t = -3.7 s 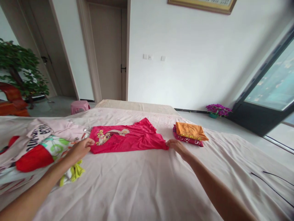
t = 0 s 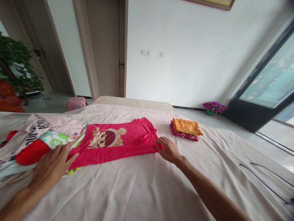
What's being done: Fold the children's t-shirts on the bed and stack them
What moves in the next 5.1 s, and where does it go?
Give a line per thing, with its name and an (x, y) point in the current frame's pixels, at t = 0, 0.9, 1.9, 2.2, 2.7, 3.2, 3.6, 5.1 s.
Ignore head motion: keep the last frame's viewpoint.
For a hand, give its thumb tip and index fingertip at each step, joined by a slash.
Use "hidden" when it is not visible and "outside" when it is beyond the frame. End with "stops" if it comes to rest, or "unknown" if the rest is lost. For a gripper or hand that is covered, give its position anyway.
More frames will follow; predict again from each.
hot pink cartoon t-shirt: (119, 142) (124, 153) (124, 153) (124, 153) (124, 153) (124, 153) (124, 153) (123, 156)
right hand: (159, 146)/(155, 143) (173, 154)/(165, 150) (156, 157)/(156, 146) (156, 156)/(157, 145) (156, 155)/(158, 145) (156, 154)/(160, 145) (147, 155)/(149, 143) (160, 133)/(157, 132)

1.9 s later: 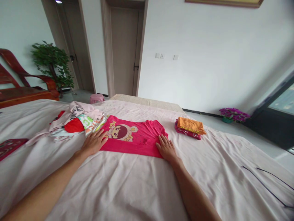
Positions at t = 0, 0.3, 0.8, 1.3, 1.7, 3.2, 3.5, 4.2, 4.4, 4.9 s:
hot pink cartoon t-shirt: (132, 138) (132, 138) (132, 138) (132, 138) (132, 138) (131, 138) (127, 141) (131, 140) (127, 140) (128, 141)
right hand: (158, 144)/(159, 136) (158, 144)/(160, 136) (158, 143)/(161, 136) (158, 143)/(163, 136) (150, 141)/(153, 133) (163, 126)/(161, 125) (166, 144)/(161, 141) (168, 139)/(166, 141) (173, 136)/(171, 133) (170, 134)/(166, 132)

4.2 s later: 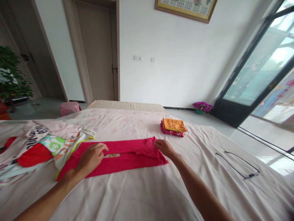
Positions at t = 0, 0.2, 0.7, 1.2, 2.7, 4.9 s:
hot pink cartoon t-shirt: (117, 156) (113, 157) (114, 157) (113, 157) (117, 157) (145, 153)
left hand: (100, 152)/(107, 151) (135, 158)/(140, 153) (144, 154)/(147, 154) (137, 151)/(140, 151) (84, 152)/(87, 147) unknown
right hand: (156, 144)/(154, 147) (160, 139)/(157, 136) (157, 138)/(153, 137) (153, 139)/(149, 135) (151, 147)/(149, 143) (162, 141)/(159, 139)

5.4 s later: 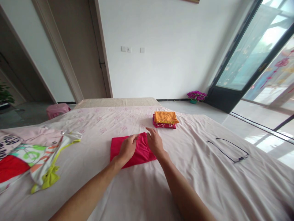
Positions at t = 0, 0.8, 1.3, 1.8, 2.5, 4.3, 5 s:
hot pink cartoon t-shirt: (136, 150) (128, 151) (130, 150) (144, 151) (145, 144) (148, 120) (165, 116)
left hand: (136, 140)/(139, 135) (114, 149)/(111, 142) (117, 149)/(118, 148) (142, 138)/(142, 135) (150, 154)/(148, 141) (110, 152)/(111, 145) (110, 151)/(111, 145)
right hand: (148, 134)/(145, 129) (141, 141)/(144, 134) (128, 152)/(128, 142) unknown

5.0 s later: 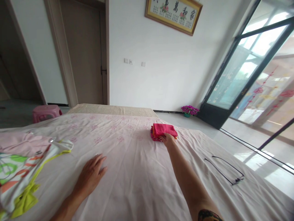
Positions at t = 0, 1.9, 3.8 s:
pale pink butterfly t-shirt: (17, 144) hidden (110, 169)
right hand: (161, 131)/(163, 131) (140, 155)/(139, 148) (142, 156)/(137, 156)

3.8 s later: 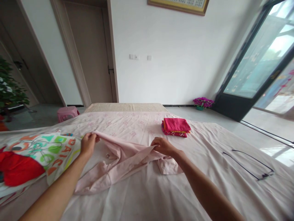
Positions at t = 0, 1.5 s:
pale pink butterfly t-shirt: (126, 161) (118, 119)
right hand: (156, 149)/(151, 149) (152, 104)/(153, 105)

